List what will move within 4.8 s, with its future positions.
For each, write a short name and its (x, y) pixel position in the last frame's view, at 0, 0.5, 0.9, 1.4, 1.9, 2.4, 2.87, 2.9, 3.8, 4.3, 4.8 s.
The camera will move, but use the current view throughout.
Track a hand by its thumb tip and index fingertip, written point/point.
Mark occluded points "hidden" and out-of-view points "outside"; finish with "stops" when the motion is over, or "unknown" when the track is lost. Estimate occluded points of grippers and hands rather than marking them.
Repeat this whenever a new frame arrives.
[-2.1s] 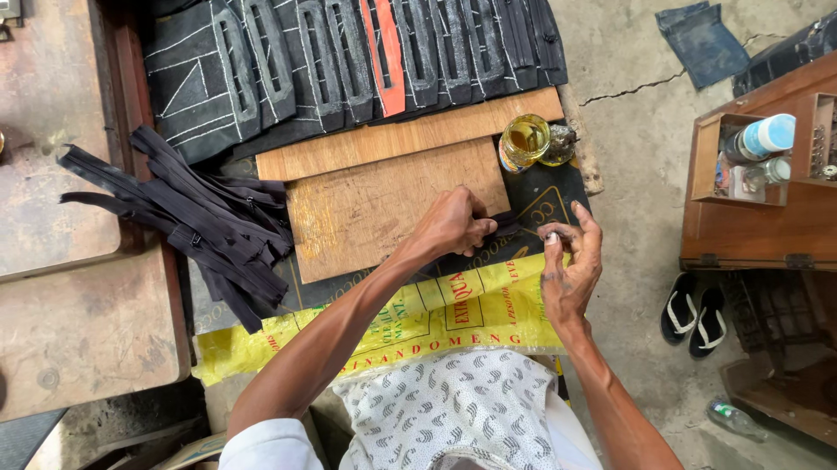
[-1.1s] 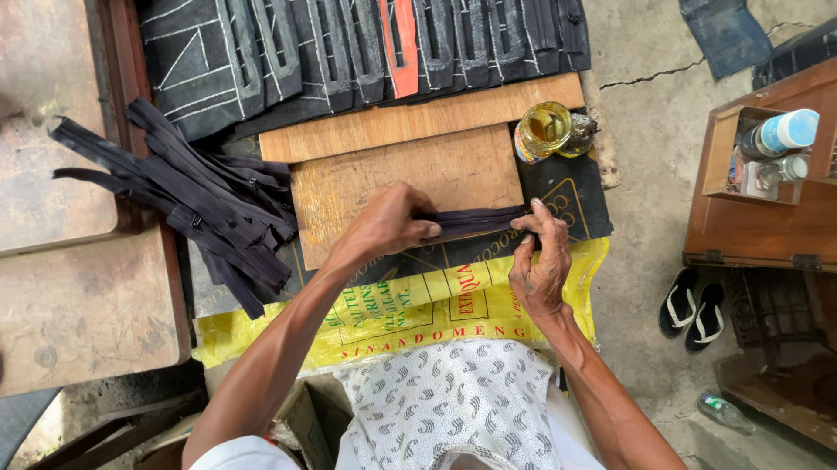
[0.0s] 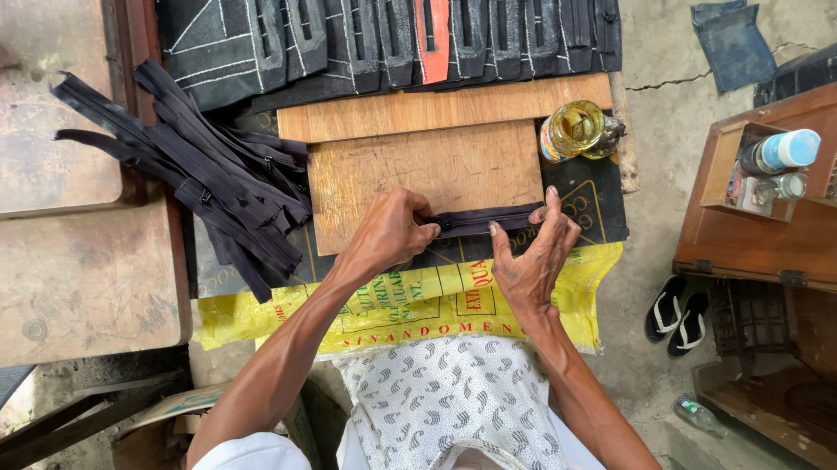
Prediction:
left hand: (431, 230)/(430, 218) (432, 232)/(431, 220) (434, 232)/(429, 225) (430, 233)/(426, 224) (435, 232)/(415, 222) (432, 217)/(418, 197) (440, 221)/(430, 181) (440, 221)/(430, 181) (434, 221)/(453, 168) (435, 222)/(454, 168) (426, 223)/(473, 205)
right hand: (492, 228)/(553, 189) (488, 233)/(541, 195) (482, 251)/(471, 219) (482, 255)/(466, 223) (472, 265)/(457, 234) (460, 269)/(441, 238) (537, 255)/(533, 219) (542, 255)/(541, 219) (607, 165)/(572, 141) (631, 172)/(603, 142) (576, 242)/(573, 180)

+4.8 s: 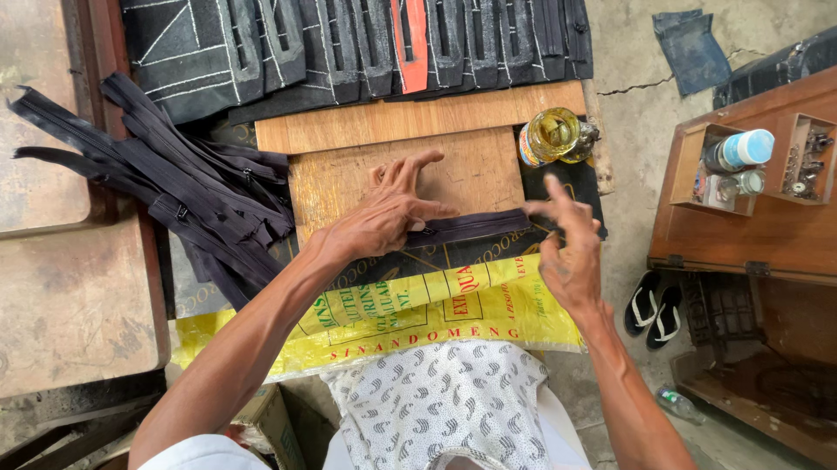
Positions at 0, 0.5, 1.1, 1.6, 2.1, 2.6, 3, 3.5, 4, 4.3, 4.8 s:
left hand: (411, 230)/(458, 211) (405, 234)/(456, 222) (416, 235)/(453, 206) (419, 235)/(448, 200) stops
right hand: (558, 243)/(553, 184) (514, 299)/(532, 228) (510, 305)/(523, 231) (475, 314)/(467, 242) (457, 319)/(430, 249) (459, 322)/(438, 250) (445, 317)/(419, 249) (443, 313)/(422, 255) (470, 303)/(452, 251) (466, 310)/(456, 244) (450, 316)/(424, 249)

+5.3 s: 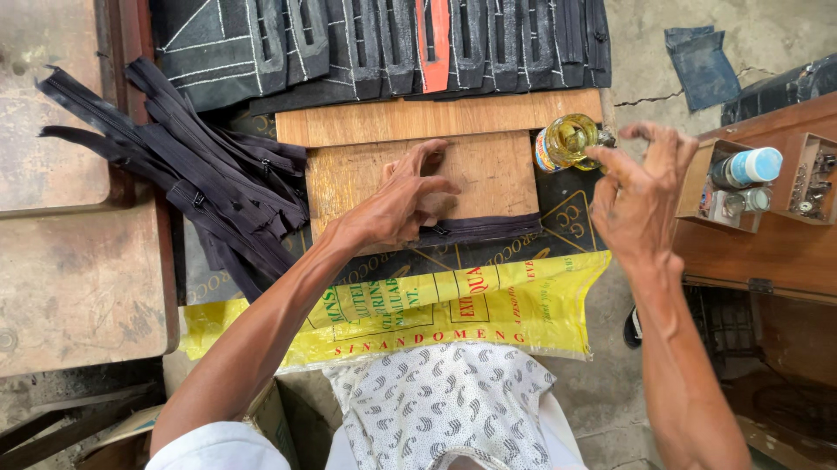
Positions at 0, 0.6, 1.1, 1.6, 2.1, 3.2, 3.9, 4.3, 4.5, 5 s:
left hand: (415, 226)/(455, 193) (422, 227)/(456, 192) (423, 228)/(457, 192) (424, 228)/(457, 193) (425, 231)/(456, 193) (425, 229)/(457, 193) (429, 231)/(458, 193) stops
right hand: (613, 178)/(588, 159) (565, 234)/(546, 218) (555, 248)/(537, 219) (560, 257)/(539, 222) (549, 265)/(532, 227) (611, 165)/(614, 151) (503, 302)/(523, 231) (468, 311)/(461, 236) (457, 312)/(438, 241) (448, 307)/(432, 238)

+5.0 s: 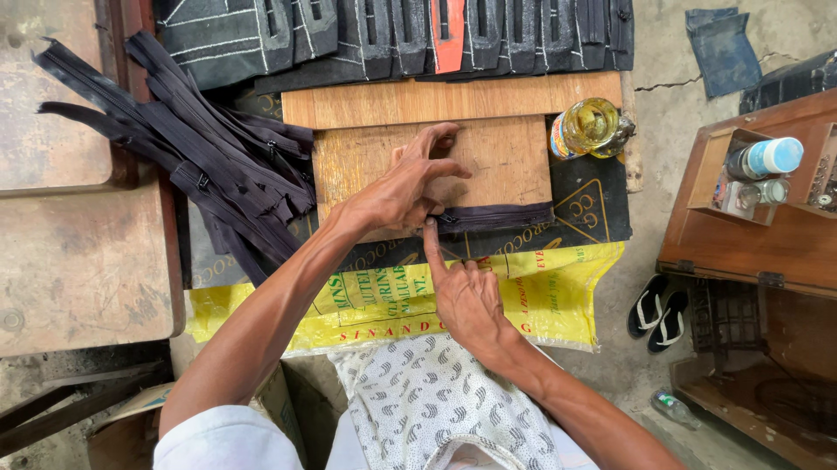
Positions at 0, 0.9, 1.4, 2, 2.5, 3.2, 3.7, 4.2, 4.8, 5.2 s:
dark navy zipper: (490, 218) (485, 217) (483, 217) (470, 239) (483, 237) (467, 244) (461, 209) (476, 211) stops
left hand: (436, 219)/(467, 178) (420, 216)/(431, 206) (435, 214)/(439, 196) (416, 210)/(436, 190) (407, 247)/(426, 226) (394, 205)/(402, 195) (412, 206)/(419, 200) (420, 223)/(424, 213) (425, 229)/(446, 211) (427, 229)/(456, 212)
right hand: (453, 294)/(438, 223) (488, 230)/(472, 182) (476, 217)/(473, 159) (472, 223)/(464, 129) (463, 267)/(458, 205) (479, 248)/(495, 204) (505, 205)/(546, 164) (516, 208)/(556, 170) (533, 211)/(574, 170) (536, 212)/(575, 170)

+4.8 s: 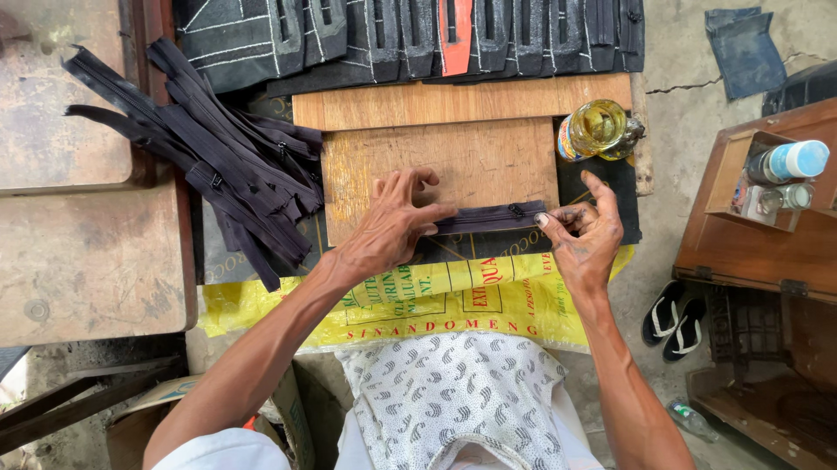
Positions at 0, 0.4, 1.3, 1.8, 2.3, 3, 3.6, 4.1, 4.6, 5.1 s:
left hand: (430, 232)/(451, 215) (432, 232)/(462, 216) (422, 246)/(477, 235) (419, 242)/(478, 233) (424, 241)/(479, 233) (424, 242)/(480, 236) (428, 240)/(481, 235) (424, 241)/(479, 237) (427, 239)/(477, 225) (459, 227)/(513, 216)
right hand: (541, 216)/(582, 174) (543, 217)/(584, 175) (544, 220)/(582, 177) (546, 226)/(590, 191) (512, 229)/(576, 191) (528, 228)/(577, 195) (538, 239)/(576, 201) (634, 169)/(601, 134) (643, 170)/(621, 132) (683, 203)/(675, 184)

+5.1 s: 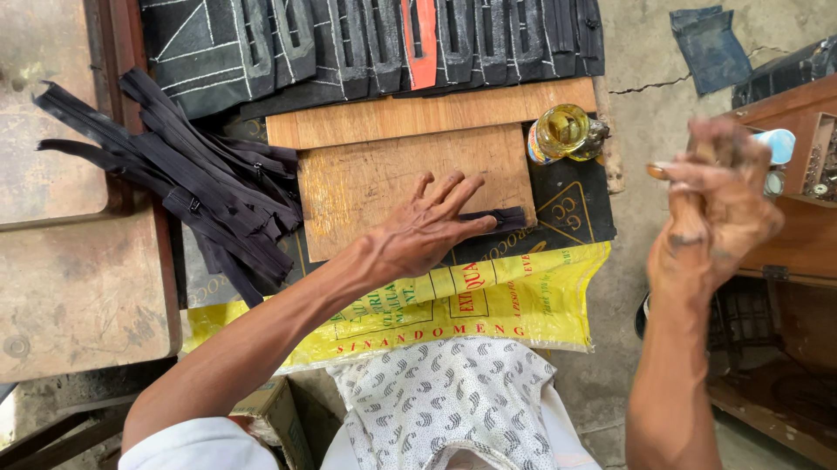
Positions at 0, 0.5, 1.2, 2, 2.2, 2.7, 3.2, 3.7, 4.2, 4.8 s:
left hand: (442, 234)/(493, 220) (440, 234)/(494, 211) (443, 234)/(496, 215) (398, 223)/(435, 167) (399, 226)/(434, 166) (396, 222)/(433, 166) (398, 222)/(432, 168) (402, 220)/(434, 169) (397, 237)/(432, 174) (395, 232)/(433, 172)
right hand: (647, 197)/(636, 179) (523, 299)/(531, 231) (514, 302)/(525, 227) (460, 312)/(439, 241) (454, 316)/(432, 242) (441, 310)/(419, 242) (441, 305)/(416, 238) (441, 306)/(417, 237) (540, 214)/(517, 200) (582, 201)/(559, 199)

